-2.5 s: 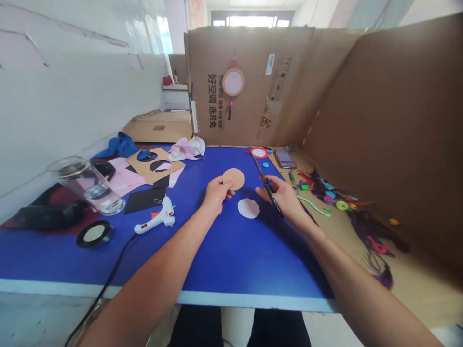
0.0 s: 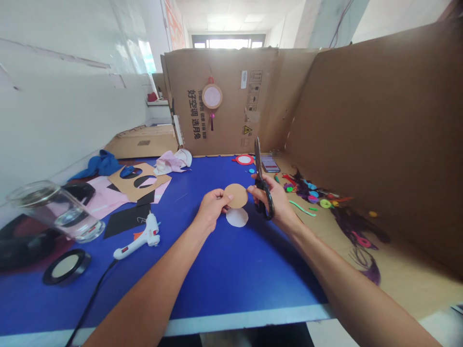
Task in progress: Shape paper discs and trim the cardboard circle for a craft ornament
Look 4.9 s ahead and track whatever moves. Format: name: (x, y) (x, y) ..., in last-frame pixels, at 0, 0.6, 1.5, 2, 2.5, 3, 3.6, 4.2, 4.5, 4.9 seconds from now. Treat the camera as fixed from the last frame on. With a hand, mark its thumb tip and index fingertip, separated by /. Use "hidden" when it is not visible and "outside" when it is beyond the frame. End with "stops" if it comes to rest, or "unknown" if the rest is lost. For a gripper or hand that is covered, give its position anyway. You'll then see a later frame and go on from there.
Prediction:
brown cardboard circle: (236, 196) (238, 197) (225, 190) (230, 192) (237, 199) (241, 202) (243, 199) (231, 191) (229, 190) (227, 189)
black scissors: (261, 181) (258, 184) (254, 186) (255, 185) (254, 185) (256, 185) (259, 182) (257, 185) (255, 186) (252, 188)
left hand: (235, 195)/(229, 200) (234, 193)/(232, 198) (228, 192)/(228, 191) (233, 192)/(233, 192) (241, 199)/(241, 196) (241, 205)/(245, 202) (242, 204)/(244, 201) (232, 196)/(231, 193) (232, 196)/(229, 192) (229, 193)/(227, 191)
right hand: (247, 189)/(251, 177) (246, 192)/(248, 181) (244, 190)/(246, 184) (242, 196)/(246, 181) (244, 198)/(245, 182) (244, 197)/(247, 182) (247, 193)/(250, 180) (247, 187)/(248, 186) (244, 190)/(245, 187) (242, 194)/(243, 188)

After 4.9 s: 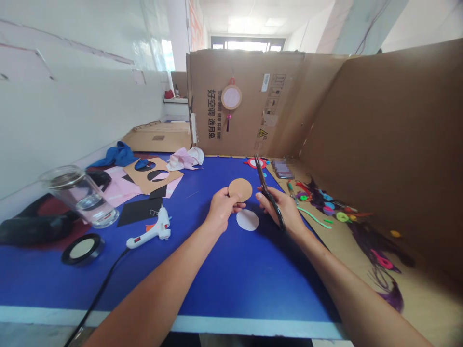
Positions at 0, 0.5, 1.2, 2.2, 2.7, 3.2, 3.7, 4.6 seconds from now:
brown cardboard circle: (240, 190) (239, 190) (235, 192) (238, 195) (239, 195) (239, 195) (245, 196) (250, 199)
black scissors: (266, 191) (266, 190) (269, 192) (267, 192) (271, 190) (270, 189) (281, 186) (277, 187)
right hand: (257, 196)/(256, 190) (258, 195)/(257, 190) (261, 196)/(260, 192) (260, 198)/(258, 193) (261, 195)/(260, 192) (259, 197)/(260, 191) (264, 192)/(269, 185) (261, 196)/(266, 187)

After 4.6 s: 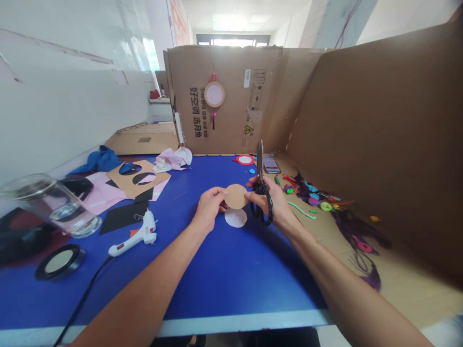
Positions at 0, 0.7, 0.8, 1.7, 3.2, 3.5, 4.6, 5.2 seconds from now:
brown cardboard circle: (236, 197) (236, 198) (234, 197) (236, 197) (221, 189) stops
black scissors: (260, 183) (259, 184) (260, 184) (261, 183) (252, 200) (255, 203) (263, 220) (263, 220)
left hand: (228, 192)/(228, 194) (234, 197)/(230, 201) (232, 196)/(229, 199) (238, 200)/(237, 197) (219, 191)/(218, 192) stops
right hand: (245, 193)/(251, 183) (244, 194)/(250, 184) (246, 193)/(251, 184) (246, 193)/(251, 183) (259, 207)/(252, 194) (262, 210)/(254, 200) (243, 209)/(244, 212) (245, 200)/(245, 198)

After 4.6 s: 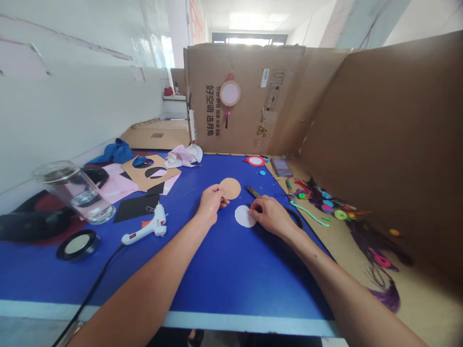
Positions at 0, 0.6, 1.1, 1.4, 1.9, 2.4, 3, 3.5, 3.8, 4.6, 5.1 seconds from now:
brown cardboard circle: (230, 189) (230, 188) (230, 189) (230, 189) (236, 192) hidden hidden hidden hidden (241, 194) (247, 193)
pale pink paper disc: (245, 216) (243, 219) (244, 220) (246, 219) (244, 218) (253, 201) (253, 201) (252, 200) (250, 199) hidden hidden
left hand: (226, 191)/(227, 191) (229, 190)/(227, 191) (227, 191)/(227, 191) (228, 192)/(227, 192) (234, 193)/(234, 194) (252, 199)/(252, 204) (252, 202)/(251, 205) (248, 201)/(249, 205) (247, 199)/(247, 204) (239, 195)/(239, 193) (249, 195)/(246, 191)
right hand: (252, 210)/(252, 212) (256, 200)/(255, 198) (250, 213)/(248, 207) (253, 213)/(246, 207) (249, 210)/(248, 212) (257, 194)/(257, 194) (257, 192)/(257, 194) (258, 191)/(257, 190) (254, 196)/(254, 195) (260, 193)/(254, 184) (252, 194)/(254, 192)

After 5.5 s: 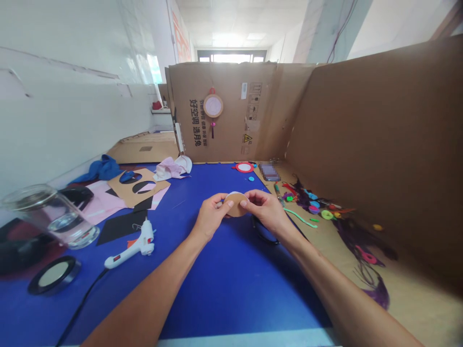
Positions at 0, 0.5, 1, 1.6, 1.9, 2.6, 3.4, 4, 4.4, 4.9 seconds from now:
pale pink paper disc: hidden hidden hidden hidden hidden hidden (229, 202) (235, 207) stops
left hand: (235, 203)/(235, 199) (236, 204)/(236, 202) (235, 199)/(236, 202) (240, 207)/(238, 204) (239, 208)/(236, 205) (241, 209)/(238, 204) (228, 202)/(229, 202) (238, 206)/(234, 209) stops
right hand: (240, 202)/(243, 202) (240, 202)/(242, 202) (240, 202)/(243, 203) (240, 202)/(244, 203) (243, 200)/(245, 203) (239, 205)/(242, 207) (248, 200)/(241, 192) (238, 203)/(241, 201) stops

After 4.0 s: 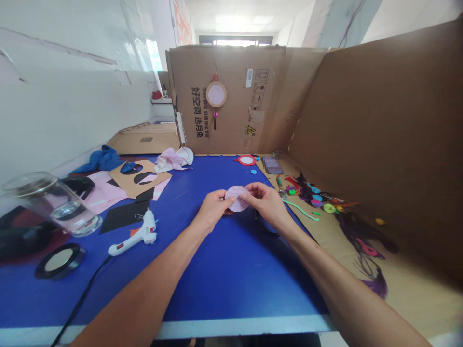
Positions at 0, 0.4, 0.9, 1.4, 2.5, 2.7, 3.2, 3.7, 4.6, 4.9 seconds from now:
pale pink paper disc: (237, 199) (240, 201) (240, 200) (240, 201) (240, 205) (238, 209) (238, 211) stops
right hand: (241, 195)/(243, 192) (244, 190)/(246, 196) (246, 187)/(245, 193) (246, 186)/(245, 194) (243, 192)/(246, 199) (240, 196)/(244, 202) (239, 195)/(243, 202) (239, 195)/(243, 202) (238, 198)/(243, 203) (237, 200)/(243, 206)

